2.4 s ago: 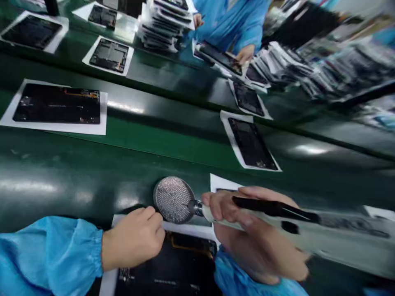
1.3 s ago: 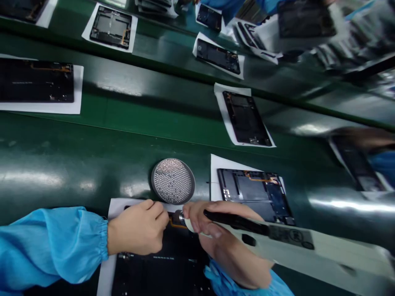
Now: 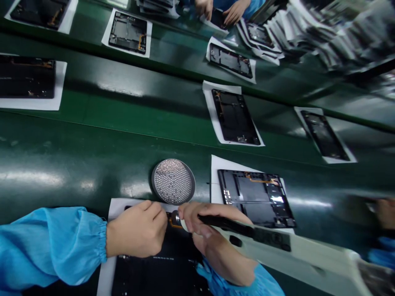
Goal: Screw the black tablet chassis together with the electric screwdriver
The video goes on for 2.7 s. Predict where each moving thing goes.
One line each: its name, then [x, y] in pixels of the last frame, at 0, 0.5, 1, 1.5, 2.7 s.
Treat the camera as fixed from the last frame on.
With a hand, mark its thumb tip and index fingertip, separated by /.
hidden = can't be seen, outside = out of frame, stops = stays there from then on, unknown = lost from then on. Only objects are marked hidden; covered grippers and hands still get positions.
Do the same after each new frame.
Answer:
white electric screwdriver: [265, 248] [265, 170] [251, 166] [250, 166] [266, 243]
left hand: [166, 230]/[158, 225] [168, 236]/[167, 218] [166, 238]/[167, 220] [166, 239]/[167, 220] [162, 229]/[158, 223]
right hand: [199, 225]/[205, 217] [201, 162]/[209, 156] [195, 162]/[202, 155] [194, 163]/[201, 156] [210, 223]/[214, 206]

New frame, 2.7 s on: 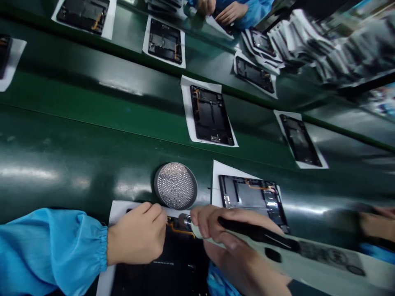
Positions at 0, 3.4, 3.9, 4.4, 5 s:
white electric screwdriver: [290, 259] hidden hidden outside [283, 176]
black tablet chassis: [211, 115] [193, 81] [255, 267] [177, 256] [177, 256]
left hand: [164, 233]/[159, 226] [182, 74]/[173, 75] [178, 240]/[185, 232] [133, 219]/[144, 211] [156, 233]/[151, 234]

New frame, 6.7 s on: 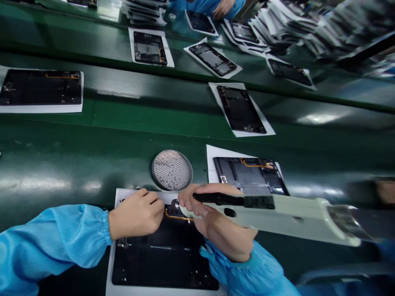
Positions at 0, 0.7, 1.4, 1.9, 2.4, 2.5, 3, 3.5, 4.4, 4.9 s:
white electric screwdriver: [259, 215] [261, 218] [280, 148] [242, 141] [241, 143] [241, 142] [238, 214] [222, 218] outside [365, 130]
black tablet chassis: [164, 248] [164, 248] [164, 248] [164, 248] [164, 248] [164, 248] [164, 248] [164, 248] [166, 249] [119, 120]
left hand: [161, 213]/[154, 214] [168, 223]/[164, 219] [168, 224]/[167, 213] [166, 225]/[167, 214] [166, 223]/[165, 215] [166, 223]/[165, 215] [164, 218]/[161, 212] [164, 219]/[161, 214] [147, 210]/[151, 209] [98, 76]/[101, 86]
right hand: [196, 203]/[203, 194] [199, 208]/[203, 198] [215, 154]/[224, 142] [197, 147]/[202, 138] [195, 147]/[199, 143] [194, 146]/[198, 141] [195, 207]/[196, 192] [182, 212]/[181, 199] [325, 139]/[336, 130] unknown

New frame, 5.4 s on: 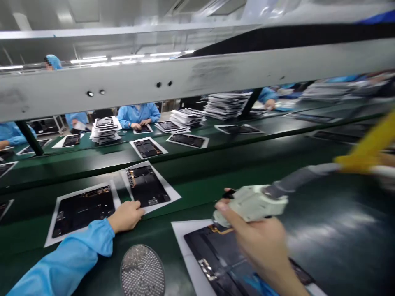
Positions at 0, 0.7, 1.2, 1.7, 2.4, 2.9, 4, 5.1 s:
white electric screwdriver: [250, 206] [308, 198] [249, 225] [205, 245] [152, 241] [153, 243] [168, 290] [198, 244]
black tablet chassis: [147, 185] [143, 181] [211, 281] outside outside stops
left hand: [134, 216]/[134, 215] [117, 188]/[117, 189] [153, 271]/[160, 260] outside outside outside outside outside
right hand: [214, 204]/[218, 201] [239, 196]/[241, 197] unknown

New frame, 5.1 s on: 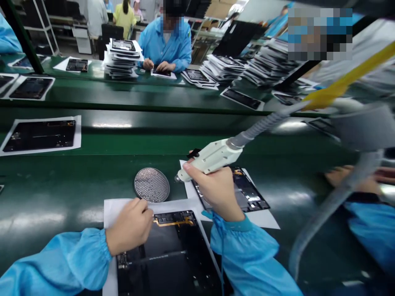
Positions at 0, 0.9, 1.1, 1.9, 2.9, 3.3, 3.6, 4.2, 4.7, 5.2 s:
white electric screwdriver: [211, 159] [200, 157] [199, 162] [186, 169] stops
round metal screw tray: [152, 185] [144, 178] stops
left hand: [150, 216]/[148, 221] [128, 184]/[128, 189] [135, 204]/[134, 209] [150, 216]/[151, 222] [153, 217]/[152, 222] [153, 217]/[152, 223] [153, 217]/[152, 224] [152, 217]/[150, 227] [150, 221]/[147, 228] [148, 221]/[146, 222]
right hand: [183, 165]/[189, 166] [173, 161]/[181, 160] [170, 168]/[182, 163] [160, 220]/[157, 221] [160, 218]/[157, 222] [160, 217]/[159, 224] [159, 216]/[159, 225] [183, 160]/[185, 160] [165, 126]/[167, 124] [212, 187]/[190, 172]

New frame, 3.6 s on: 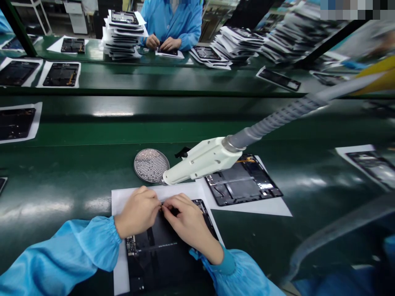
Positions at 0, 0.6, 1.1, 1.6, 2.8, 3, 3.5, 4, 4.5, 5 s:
white electric screwdriver: [201, 160] [201, 160] [201, 160] [201, 160] [206, 192] [194, 190] [193, 194] [204, 154] [178, 130] [176, 131]
left hand: [158, 205]/[158, 211] [157, 205]/[156, 214] [155, 208]/[152, 215] [153, 208]/[151, 210] [164, 221]/[160, 217] stops
right hand: [165, 204]/[165, 213] [190, 147]/[191, 147] [170, 110]/[172, 109] [226, 174]/[198, 159] [182, 196]/[183, 183] [176, 197]/[174, 181] [171, 199]/[172, 190] [180, 151]/[188, 144] [155, 142]/[157, 134] [153, 142]/[156, 137]

